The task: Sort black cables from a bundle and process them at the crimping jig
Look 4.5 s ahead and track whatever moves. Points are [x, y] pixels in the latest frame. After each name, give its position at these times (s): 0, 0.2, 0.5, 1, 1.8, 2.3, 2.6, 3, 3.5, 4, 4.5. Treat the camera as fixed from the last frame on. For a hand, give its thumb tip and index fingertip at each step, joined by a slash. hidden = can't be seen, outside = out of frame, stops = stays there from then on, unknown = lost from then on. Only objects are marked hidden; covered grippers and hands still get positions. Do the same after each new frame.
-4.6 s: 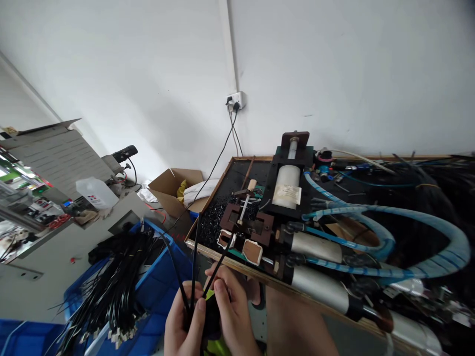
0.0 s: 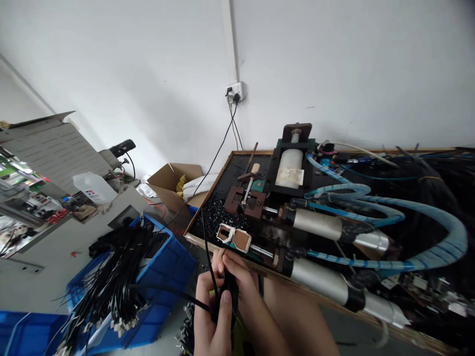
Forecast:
bundle of black cables: [225, 305] [219, 310] [211, 321] [192, 328] [228, 310] [232, 306] [229, 304] [229, 305] [228, 304] [199, 322] [209, 316]
right hand: [224, 259]/[219, 267] [220, 259]/[216, 276] [211, 266]/[208, 285] [207, 281]/[193, 286] [241, 291]/[235, 286] [237, 283]/[233, 277] [242, 278]/[237, 273] [238, 277]/[227, 273] [229, 262]/[225, 275] [212, 285]/[209, 287] [219, 272]/[204, 269]

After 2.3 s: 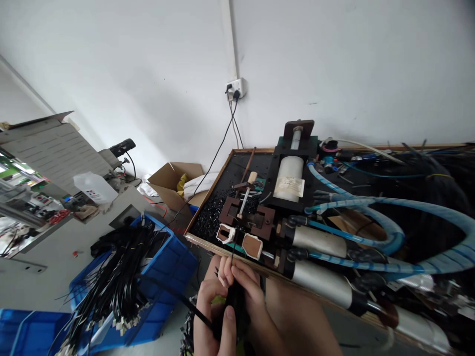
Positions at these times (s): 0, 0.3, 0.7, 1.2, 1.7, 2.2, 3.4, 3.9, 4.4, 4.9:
bundle of black cables: [231, 309] [228, 307] [228, 307] [227, 306] [197, 325] [207, 319] [217, 315] [229, 309] [232, 305] [236, 310]
left hand: [226, 301]/[227, 295] [227, 299]/[227, 293] [226, 297]/[228, 293] [216, 303]/[222, 293] [173, 305]/[187, 323] [199, 312]/[206, 327] [212, 296]/[213, 323] [222, 287]/[229, 301] [222, 285]/[231, 288] [230, 292]/[236, 296]
right hand: [237, 286]/[233, 279] [241, 281]/[237, 276] [237, 279]/[227, 275] [228, 264]/[225, 277] [211, 287]/[208, 289] [218, 274]/[204, 270] [221, 270]/[208, 275] [224, 263]/[223, 283] [231, 263]/[223, 257] [233, 276]/[228, 262]

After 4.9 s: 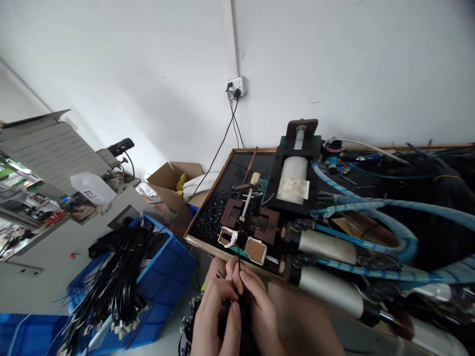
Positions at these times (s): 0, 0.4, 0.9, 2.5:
left hand: [233, 299]/[239, 304] [235, 300]/[241, 302] [236, 295]/[239, 293] unknown
right hand: [236, 281]/[230, 266] [242, 284]/[232, 266] [240, 297]/[232, 269] unknown

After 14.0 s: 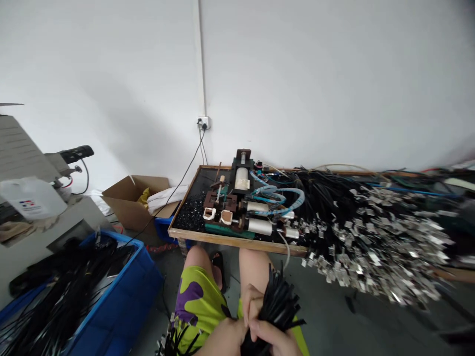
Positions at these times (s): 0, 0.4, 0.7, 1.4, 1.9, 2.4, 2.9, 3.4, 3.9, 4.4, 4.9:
bundle of black cables: [272, 316] [269, 310] [253, 307] [240, 313] [237, 320] [235, 319] [243, 319] [242, 319] [241, 319] [244, 323] [244, 322]
right hand: [249, 323]/[258, 341] [258, 312]/[262, 325] [243, 298]/[248, 317] [256, 299]/[250, 313] [259, 298]/[258, 319] [267, 289]/[270, 286] [300, 305]/[279, 307] [267, 297]/[264, 304] [280, 292]/[276, 299] [264, 292]/[263, 294] [273, 289]/[270, 300]

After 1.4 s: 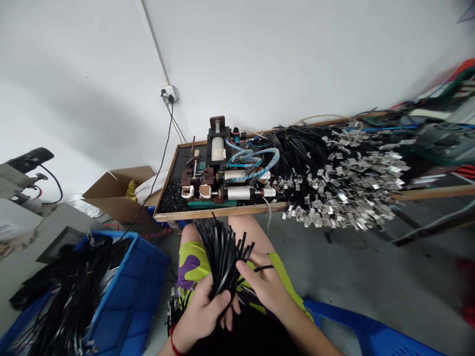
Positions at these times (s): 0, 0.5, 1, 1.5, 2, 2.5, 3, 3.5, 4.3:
bundle of black cables: [224, 272] [221, 279] [222, 278] [225, 277] [226, 277] [223, 277] [227, 279] [226, 279] [206, 270]
left hand: [229, 289]/[231, 289] [222, 284]/[228, 287] [226, 286]/[225, 294] [233, 288]/[229, 288] [236, 290]/[230, 287] [232, 289]/[225, 290] [238, 296]/[233, 289] [234, 294]/[230, 290] [203, 267]/[210, 275]
right hand: [235, 258]/[232, 270] [237, 257]/[240, 273] [246, 246]/[248, 243] [272, 253]/[252, 260] [245, 254]/[242, 261] [255, 247]/[251, 254] [241, 251]/[240, 252] [248, 246]/[246, 256] [235, 266]/[228, 269]

